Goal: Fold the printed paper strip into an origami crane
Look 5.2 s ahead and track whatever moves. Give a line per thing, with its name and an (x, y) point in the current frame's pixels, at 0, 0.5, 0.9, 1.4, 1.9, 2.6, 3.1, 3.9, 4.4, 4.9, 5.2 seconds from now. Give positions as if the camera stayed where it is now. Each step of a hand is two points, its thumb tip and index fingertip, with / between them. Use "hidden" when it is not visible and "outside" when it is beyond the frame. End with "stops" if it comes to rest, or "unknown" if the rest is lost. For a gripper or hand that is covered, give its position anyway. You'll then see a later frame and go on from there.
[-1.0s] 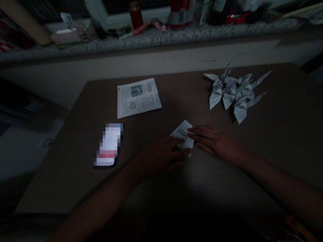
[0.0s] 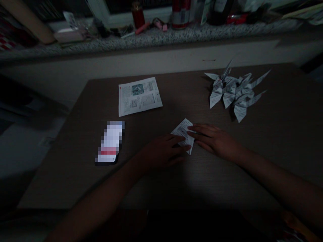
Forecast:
left hand: (184, 160)/(190, 150) (185, 160)/(190, 150) (185, 160)/(190, 150) (186, 159)/(191, 148) (184, 140)/(186, 126) (182, 137)/(186, 125) (186, 158)/(189, 144) (186, 160)/(189, 146) stops

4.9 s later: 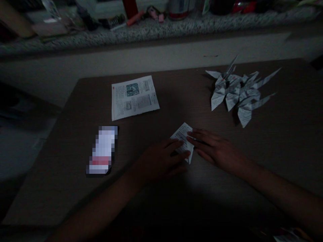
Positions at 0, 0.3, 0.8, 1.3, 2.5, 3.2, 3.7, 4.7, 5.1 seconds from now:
left hand: (185, 170)/(189, 155) (186, 170)/(190, 155) (188, 172)/(191, 151) (188, 171)/(191, 150) (184, 176)/(192, 162) (184, 172)/(193, 156) (188, 172)/(192, 152) stops
right hand: (197, 150)/(186, 140) (197, 149)/(185, 140) (197, 150)/(187, 140) (197, 149)/(187, 140) (197, 148)/(185, 140) (196, 148)/(185, 140) (197, 146)/(187, 140) (194, 128)/(195, 130) (197, 134)/(194, 129)

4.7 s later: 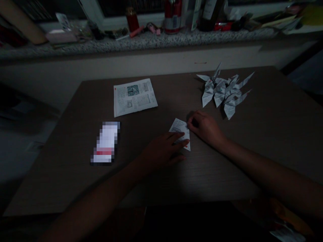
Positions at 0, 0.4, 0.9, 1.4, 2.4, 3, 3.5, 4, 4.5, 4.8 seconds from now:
left hand: (185, 158)/(188, 143) (184, 158)/(189, 142) (184, 158)/(189, 142) (183, 155)/(184, 137) (181, 151)/(185, 137) (183, 153)/(186, 138) stops
right hand: (189, 123)/(189, 124) (191, 127)/(188, 123) (193, 142)/(185, 131) (191, 144)/(183, 131) (191, 145)/(183, 135) (192, 145)/(183, 135) (197, 138)/(187, 129) (197, 140)/(187, 132) (200, 153)/(188, 148) (201, 158)/(187, 153)

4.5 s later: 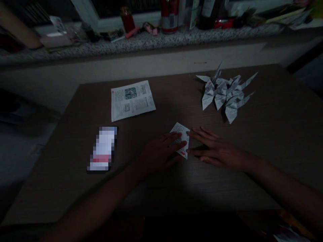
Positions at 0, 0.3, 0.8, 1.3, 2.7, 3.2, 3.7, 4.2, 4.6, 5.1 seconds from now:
left hand: (182, 158)/(186, 144) (182, 159)/(186, 144) (181, 159)/(186, 144) (181, 159)/(186, 145) (169, 146)/(173, 140) (175, 138)/(173, 138) (176, 132)/(175, 131) (177, 132)/(176, 129) (177, 153)/(181, 142) (179, 158)/(182, 141)
right hand: (200, 159)/(187, 153) (201, 165)/(187, 159) (198, 160)/(187, 146) (196, 141)/(188, 132) (191, 152)/(185, 143) (191, 152)/(182, 143) (189, 150)/(181, 141) (189, 152)/(179, 144) (189, 151)/(180, 142) (186, 144)/(180, 132)

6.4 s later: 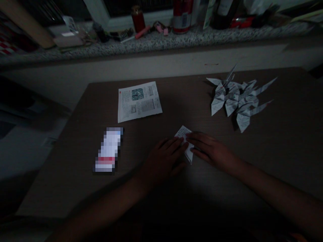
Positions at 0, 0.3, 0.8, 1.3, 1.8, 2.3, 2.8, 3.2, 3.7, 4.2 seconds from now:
left hand: (187, 165)/(189, 145) (187, 166)/(189, 145) (180, 165)/(187, 151) (179, 166)/(188, 153) (181, 174)/(191, 159) (182, 175)/(191, 161) (181, 174)/(189, 161) (182, 177)/(192, 167) (183, 177)/(191, 160) (183, 176)/(192, 159)

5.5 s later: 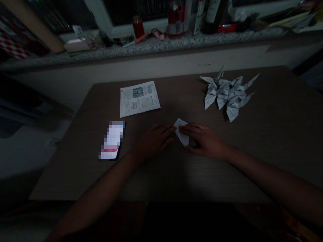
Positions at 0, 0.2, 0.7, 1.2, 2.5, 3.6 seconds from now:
kite-shaped folded printed paper: (182, 132) (182, 132) (181, 132) (182, 132) (181, 134) (182, 139)
left hand: (173, 140)/(177, 128) (174, 146)/(179, 134) (177, 158)/(186, 146) (178, 162)/(187, 150) (179, 149)/(181, 137) (178, 138)/(178, 125)
right hand: (186, 147)/(179, 130) (186, 147)/(179, 131) (188, 144)/(179, 130) (190, 138)/(179, 129) (191, 136)/(186, 129) (187, 135)/(185, 127)

